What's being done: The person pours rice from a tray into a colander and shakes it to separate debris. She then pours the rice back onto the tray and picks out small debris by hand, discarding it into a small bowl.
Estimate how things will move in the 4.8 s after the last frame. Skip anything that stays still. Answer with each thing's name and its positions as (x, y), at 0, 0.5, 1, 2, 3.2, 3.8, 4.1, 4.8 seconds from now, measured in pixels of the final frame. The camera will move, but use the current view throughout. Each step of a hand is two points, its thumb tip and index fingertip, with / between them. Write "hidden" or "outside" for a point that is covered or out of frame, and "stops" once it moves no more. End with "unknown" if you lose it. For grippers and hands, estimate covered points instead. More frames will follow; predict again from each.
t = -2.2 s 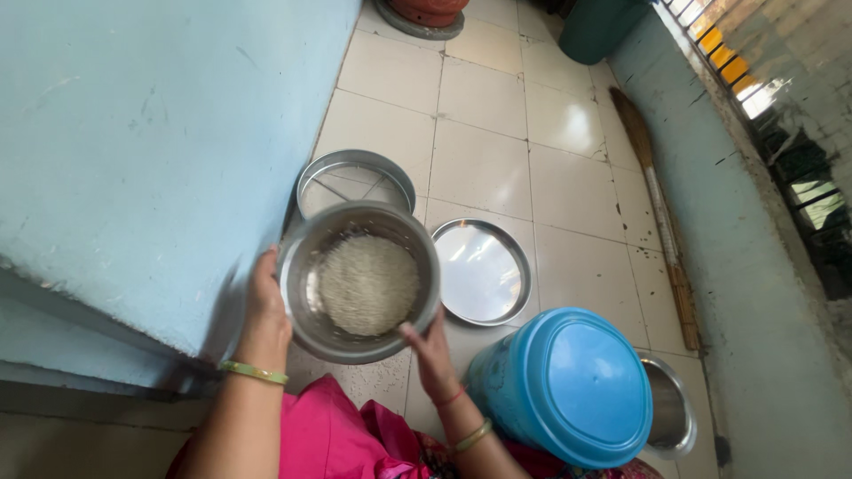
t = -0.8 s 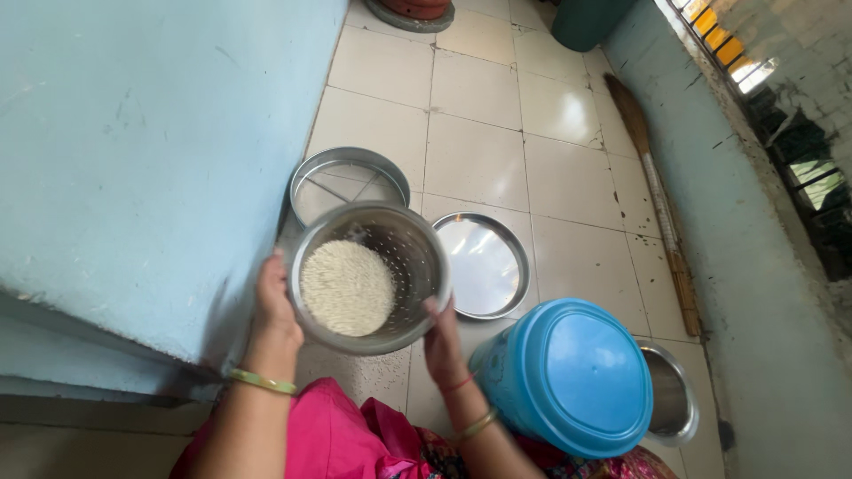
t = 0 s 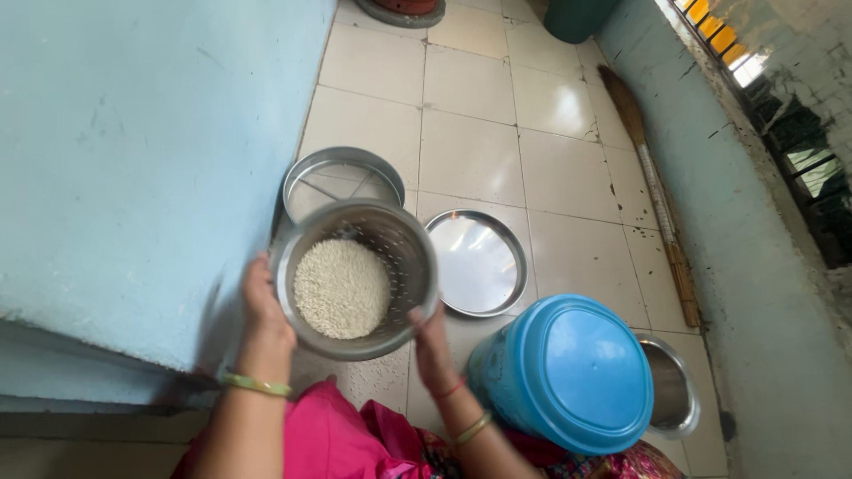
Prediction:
steel colander with rice: (354, 279) (378, 277) (382, 279) (349, 279) (346, 280) (382, 280) (354, 284) (353, 281)
left hand: (257, 256)/(288, 249) (284, 255)/(311, 259) (284, 254)/(306, 261) (259, 249)/(288, 247) (234, 254)/(284, 259) (280, 265)/(293, 270) (257, 264)/(287, 258) (250, 257)/(275, 265)
right hand: (413, 314)/(426, 278) (446, 293)/(436, 273) (446, 298)/(439, 274) (399, 334)/(419, 286) (406, 326)/(420, 280) (446, 297)/(440, 274) (413, 313)/(418, 280) (407, 324)/(420, 280)

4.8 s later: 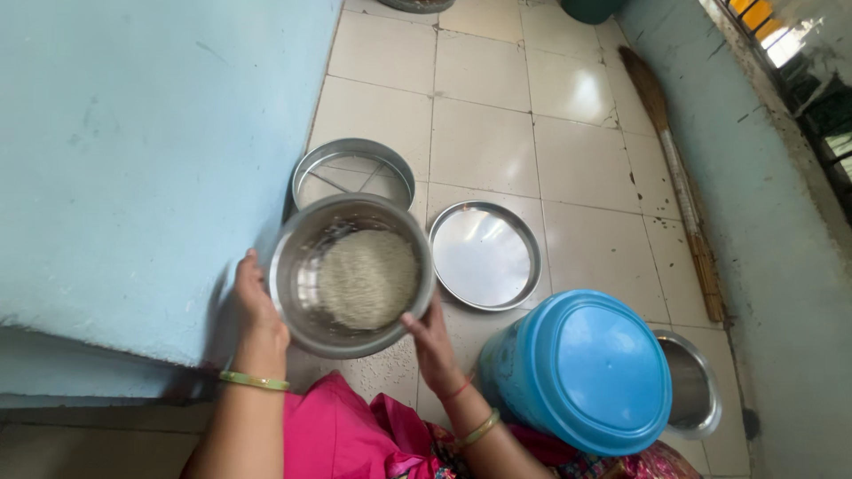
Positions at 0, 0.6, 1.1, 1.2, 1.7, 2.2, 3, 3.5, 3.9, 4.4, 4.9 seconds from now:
steel colander with rice: (351, 275) (382, 269) (377, 267) (345, 270) (351, 274) (356, 317) (363, 331) stops
left hand: (248, 255)/(275, 261) (282, 257)/(307, 253) (271, 246)/(302, 255) (240, 251)/(265, 259) (235, 250)/(267, 258) (315, 275)/(317, 262) (309, 287)/(325, 276) (310, 289)/(327, 278) (311, 289)/(327, 280) (311, 289)/(324, 276) (309, 286)/(321, 274)
right hand: (406, 319)/(420, 273) (455, 287)/(449, 258) (440, 289)/(439, 261) (403, 316)/(413, 269) (400, 315)/(420, 270) (410, 308)/(419, 272) (384, 327)/(367, 292) (354, 384)/(320, 363) (373, 376)/(354, 367) (384, 343)/(356, 312) (369, 386)/(357, 381)

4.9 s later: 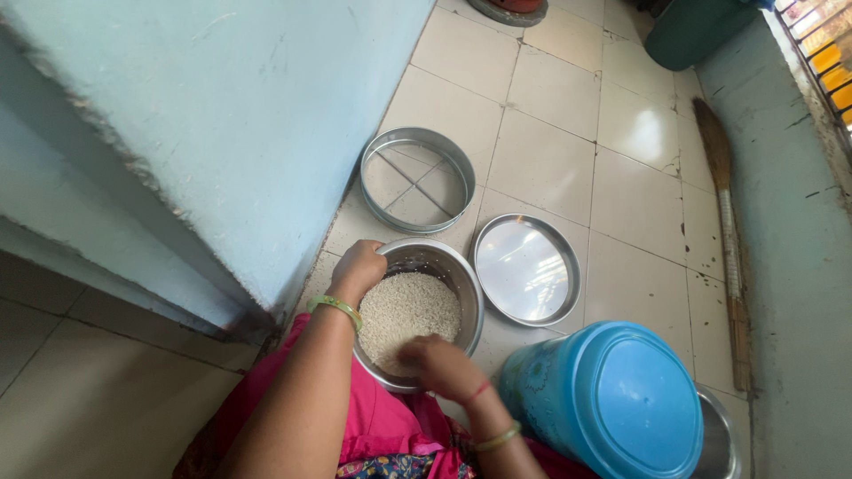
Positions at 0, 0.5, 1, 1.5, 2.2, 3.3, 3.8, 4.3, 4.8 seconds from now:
steel colander with rice: (413, 314) (409, 314) (410, 312) (415, 296) (423, 255) (415, 254) (436, 258) (460, 262) (444, 258)
left hand: (377, 259)/(387, 252) (375, 261)/(386, 255) (375, 260)/(386, 255) (376, 252)/(384, 245) (352, 215)/(374, 212) (326, 200)/(366, 204) (345, 212)/(379, 206) (378, 221)/(409, 224) (351, 206)/(393, 207)
right hand: (411, 368)/(400, 360) (434, 328)/(420, 296) (424, 359)/(407, 353) (483, 300)/(499, 277) (473, 306)/(487, 271) (472, 312)/(478, 282) (491, 306)/(496, 278) (516, 300)/(504, 276) (486, 314)/(497, 279)

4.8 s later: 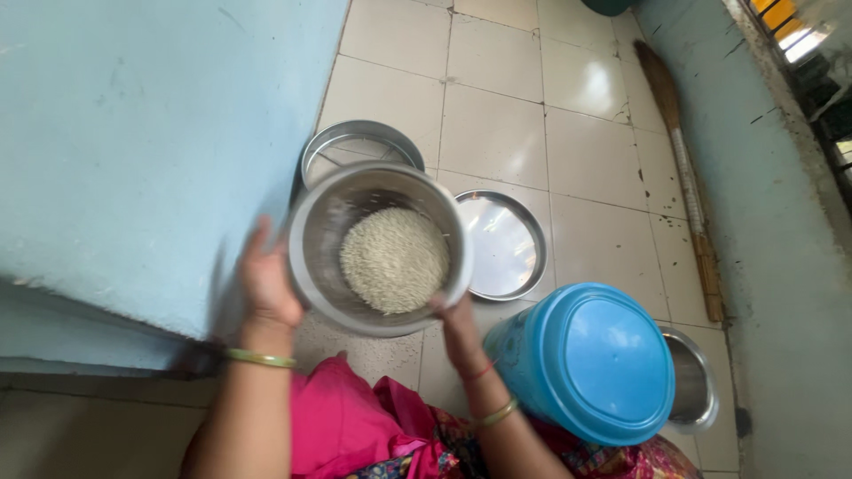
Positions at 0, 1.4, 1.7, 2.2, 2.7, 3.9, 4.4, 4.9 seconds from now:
steel colander with rice: (379, 249) (373, 246) (353, 243) (378, 246) (392, 249) (400, 249) (365, 248) (363, 248)
left hand: (260, 218)/(315, 207) (264, 230)/(298, 216) (219, 219)/(284, 201) (258, 229)/(306, 212) (275, 225)/(325, 211) (269, 242)/(325, 220) (225, 235)/(280, 217) (225, 234)/(281, 215)
right hand: (434, 296)/(446, 256) (437, 289)/(442, 253) (422, 308)/(438, 255) (439, 289)/(447, 253) (443, 287)/(450, 257) (467, 279)/(456, 253) (431, 302)/(441, 257) (432, 304)/(443, 259)

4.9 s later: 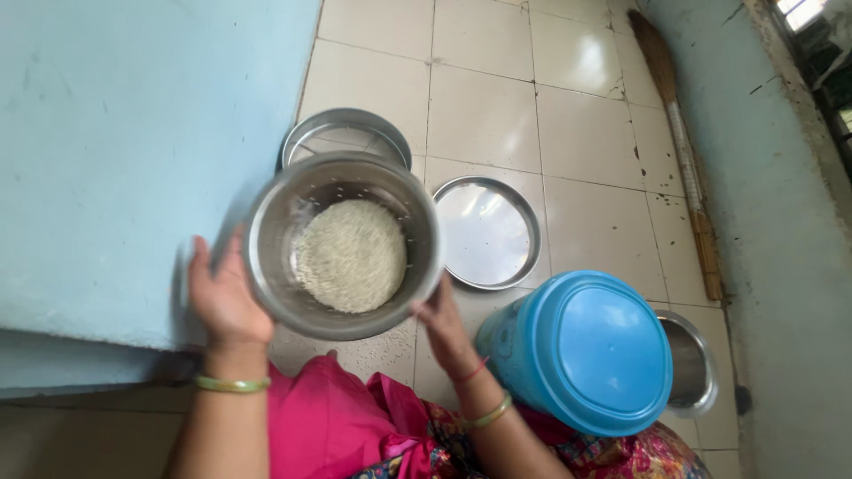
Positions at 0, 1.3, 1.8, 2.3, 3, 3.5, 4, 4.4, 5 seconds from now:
steel colander with rice: (345, 246) (340, 305) (345, 305) stops
left hand: (193, 238)/(257, 214) (293, 247)/(293, 241) (293, 259)/(302, 245) stops
right hand: (419, 302)/(431, 253) (402, 285)/(411, 247) (354, 364)/(337, 354) (389, 305)/(370, 277) (346, 348)/(319, 330) (355, 341)/(324, 317) (349, 357)/(326, 345) (383, 314)/(358, 280) (368, 348)/(350, 342)

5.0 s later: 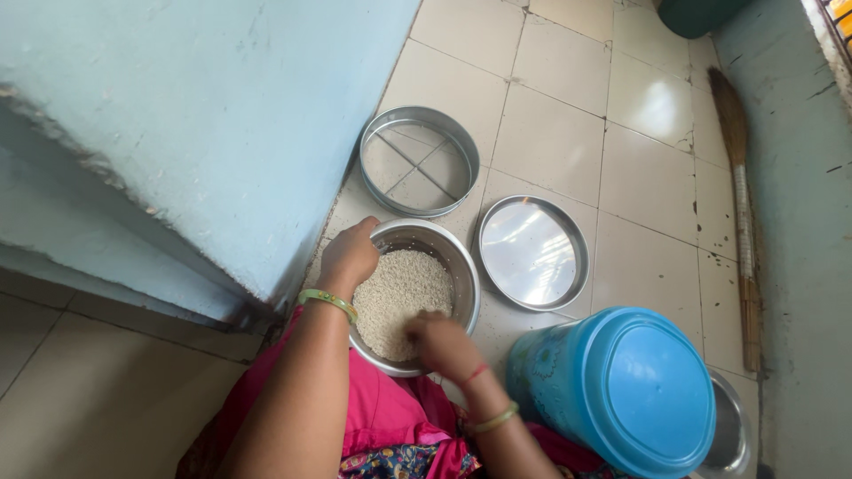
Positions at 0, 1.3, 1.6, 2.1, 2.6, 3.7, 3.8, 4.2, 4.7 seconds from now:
steel colander with rice: (410, 297) (406, 241) (443, 243) (419, 232) (451, 241) (451, 241) (466, 245) (467, 246) (439, 240)
left hand: (367, 244)/(378, 229) (347, 217)/(340, 197) (380, 215)/(383, 208) (332, 184)/(363, 177) (364, 209)/(385, 195) (354, 204)/(379, 188) (377, 212)/(406, 200) (378, 217)/(408, 207) (338, 196)/(376, 192)
right hand: (420, 340)/(404, 331) (457, 289)/(474, 259) (501, 280)/(499, 256) (470, 297)/(490, 255) (517, 277)/(505, 251) (522, 285)/(513, 257) (539, 278)/(521, 254) (544, 274)/(517, 251) (509, 289)/(499, 258)

